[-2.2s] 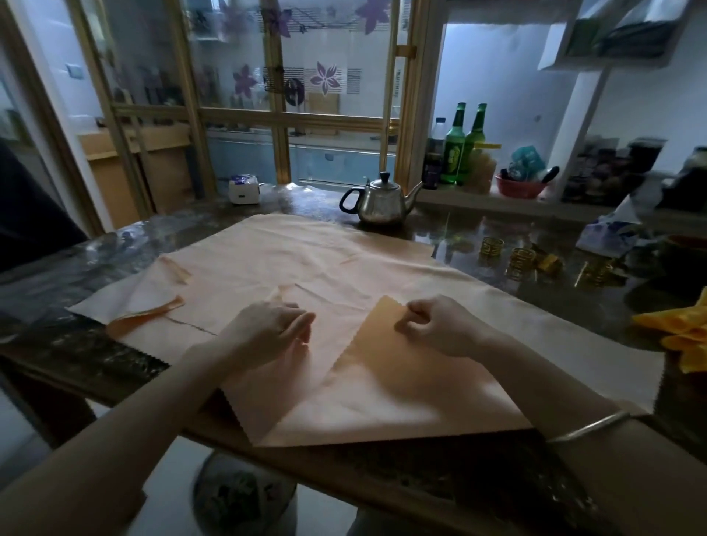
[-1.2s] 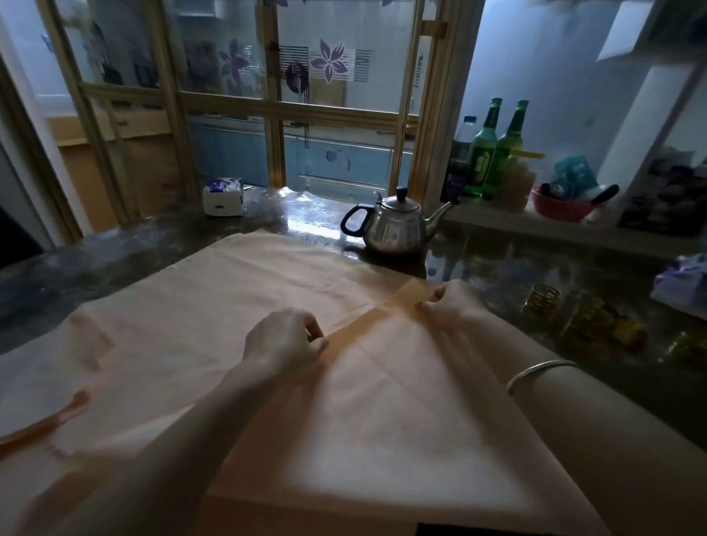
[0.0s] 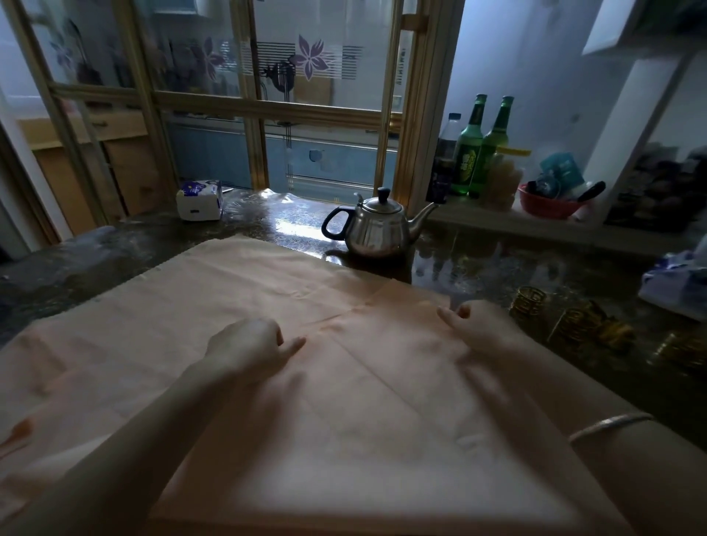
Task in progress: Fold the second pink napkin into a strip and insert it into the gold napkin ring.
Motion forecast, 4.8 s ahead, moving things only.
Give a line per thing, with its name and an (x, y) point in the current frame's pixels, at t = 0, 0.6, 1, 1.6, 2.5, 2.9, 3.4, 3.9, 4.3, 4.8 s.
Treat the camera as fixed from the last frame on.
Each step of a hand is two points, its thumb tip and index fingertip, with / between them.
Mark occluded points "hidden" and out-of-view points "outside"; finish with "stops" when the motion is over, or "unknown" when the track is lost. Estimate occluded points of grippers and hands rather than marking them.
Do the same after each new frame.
pink cloth napkin: (381, 409) (453, 491) outside outside outside (461, 495) (466, 499) (470, 508) (466, 508) (474, 509)
left hand: (304, 332)/(271, 356) (317, 390)/(311, 390) (366, 437)/(355, 381) outside/(414, 473) (433, 380)/(439, 366) (452, 352)/(448, 337) (446, 352)/(452, 346) (463, 350)/(458, 353) (465, 368)/(461, 360) (483, 371)/(483, 359)
right hand: (437, 305)/(451, 332) (648, 461)/(667, 486) outside outside/(620, 512) (521, 375)/(522, 366) (487, 357)/(483, 350) (490, 354)/(485, 349) (498, 373)/(492, 373) (491, 369)/(488, 368) (479, 369)/(491, 364)

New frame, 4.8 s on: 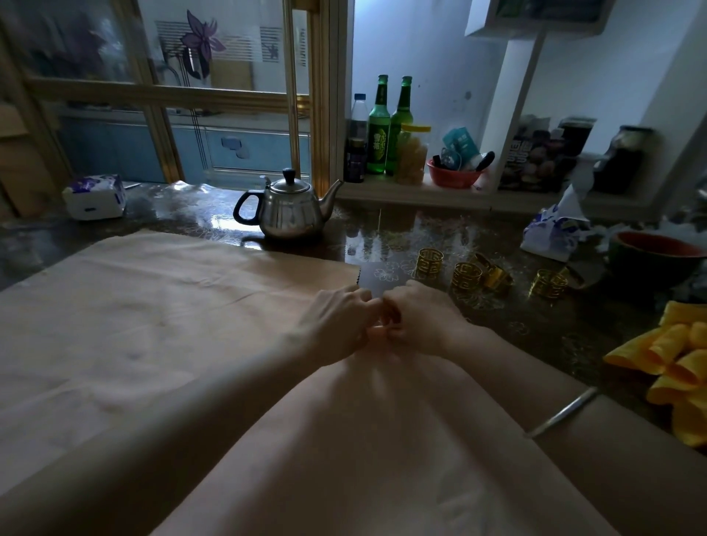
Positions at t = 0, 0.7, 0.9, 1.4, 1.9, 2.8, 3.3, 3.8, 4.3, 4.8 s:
pink cloth napkin: (376, 442) (375, 446) (376, 449) (375, 465) (374, 466) (368, 480) (371, 478) (371, 487) (369, 478) (367, 487)
left hand: (378, 324)/(379, 314) (361, 329)/(364, 308) (362, 332)/(364, 326) (360, 344)/(367, 338) (359, 341)/(363, 338) (361, 355)/(358, 344) (353, 352)/(359, 340) (344, 372)/(349, 369) (347, 371)/(346, 365) (351, 382)/(350, 369)
right hand: (375, 323)/(385, 317) (384, 333)/(387, 330) (384, 336)/(380, 326) (392, 344)/(388, 341) (385, 347)/(381, 337) (386, 354)/(386, 348) (386, 357)/(385, 339) (393, 361)/(389, 359) (384, 371)/(382, 352) (389, 396)/(393, 386)

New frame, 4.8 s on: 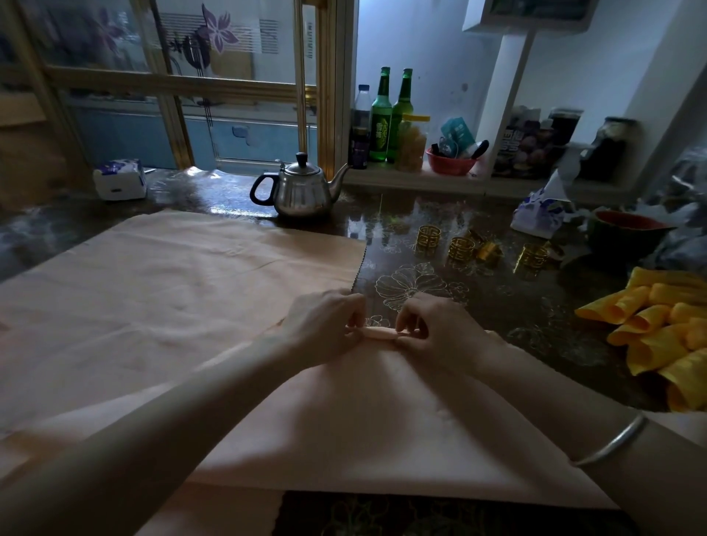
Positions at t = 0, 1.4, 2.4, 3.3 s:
pink cloth napkin: (378, 407) (376, 410) (372, 414) (368, 420)
left hand: (364, 327)/(363, 317) (350, 341)/(357, 335) (350, 352)/(357, 342) (338, 371)/(347, 363)
right hand: (395, 338)/(399, 329) (394, 345)/(391, 334) (393, 357)/(390, 349) (398, 372)/(392, 364)

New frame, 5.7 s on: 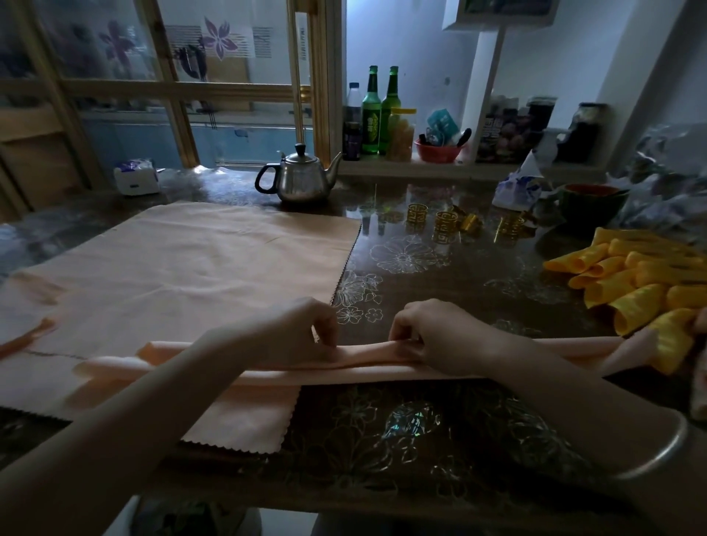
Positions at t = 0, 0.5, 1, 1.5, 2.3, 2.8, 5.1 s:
pink cloth napkin: (368, 360) (343, 328) (345, 332) (345, 338) (349, 344) (356, 282) hidden
left hand: (335, 355)/(332, 346) (312, 322)/(316, 303) (305, 330)/(305, 315) (303, 341)/(307, 328) (277, 352)/(281, 341) (266, 328)/(267, 332) unknown
right hand: (393, 343)/(387, 340) (365, 320)/(366, 310) (375, 323)/(373, 314) (381, 337)/(385, 330) (418, 342)/(409, 331) (408, 295)/(404, 303) (449, 255)/(443, 227)

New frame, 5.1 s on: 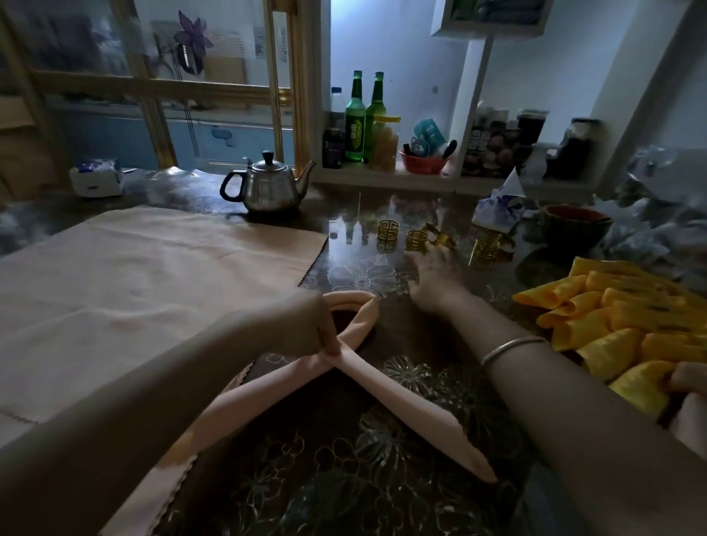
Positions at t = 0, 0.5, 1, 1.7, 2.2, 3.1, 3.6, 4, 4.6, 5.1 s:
pink cloth napkin: hidden hidden (355, 351) (386, 354) (388, 360) (353, 340) (355, 336) (363, 336) (367, 337) (370, 339)
gold napkin ring: (416, 240) (419, 265) (422, 300) (525, 410) (478, 386) (379, 350) (379, 344) (391, 338) (394, 338) (400, 341)
right hand: (412, 281)/(409, 249) (410, 245)/(405, 227) (414, 310)/(422, 281) (514, 431)/(508, 376) (467, 402)/(470, 354) (369, 366)/(372, 325) (374, 362)/(374, 321) (386, 353)/(385, 314) (387, 353)/(391, 317) (396, 356)/(399, 318)

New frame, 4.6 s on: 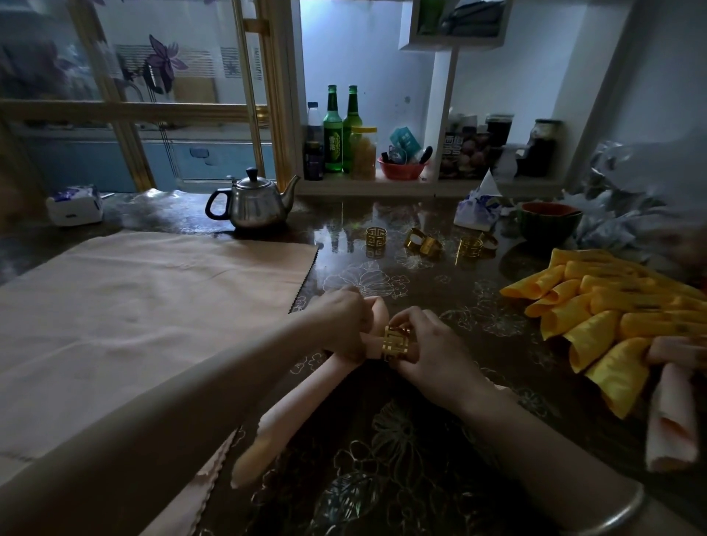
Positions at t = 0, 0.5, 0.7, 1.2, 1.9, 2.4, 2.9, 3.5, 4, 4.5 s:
pink cloth napkin: (370, 343) (374, 344) (376, 343) (378, 356) (365, 365) (354, 371) (386, 347) (391, 342) (343, 347) (347, 336)
gold napkin ring: (397, 341) (402, 343) (403, 341) (402, 352) (390, 350) (391, 347) (362, 348) (371, 333) (365, 341) (373, 334)
left hand: (362, 355)/(361, 336) (387, 354)/(367, 341) (376, 347)/(379, 294) (377, 355)/(385, 337) (378, 353)/(377, 327) (401, 361)/(388, 341) (371, 361)/(363, 336) (379, 351)/(373, 319) (327, 354)/(302, 364) (317, 314)/(310, 345)
right hand: (391, 356)/(391, 321) (399, 359)/(399, 322) (395, 358)/(400, 322) (397, 369)/(396, 333) (387, 371)/(380, 331) (407, 357)/(397, 323) (416, 350)/(402, 339) (407, 381)/(413, 362) (380, 341)/(387, 326) (389, 338)/(393, 329)

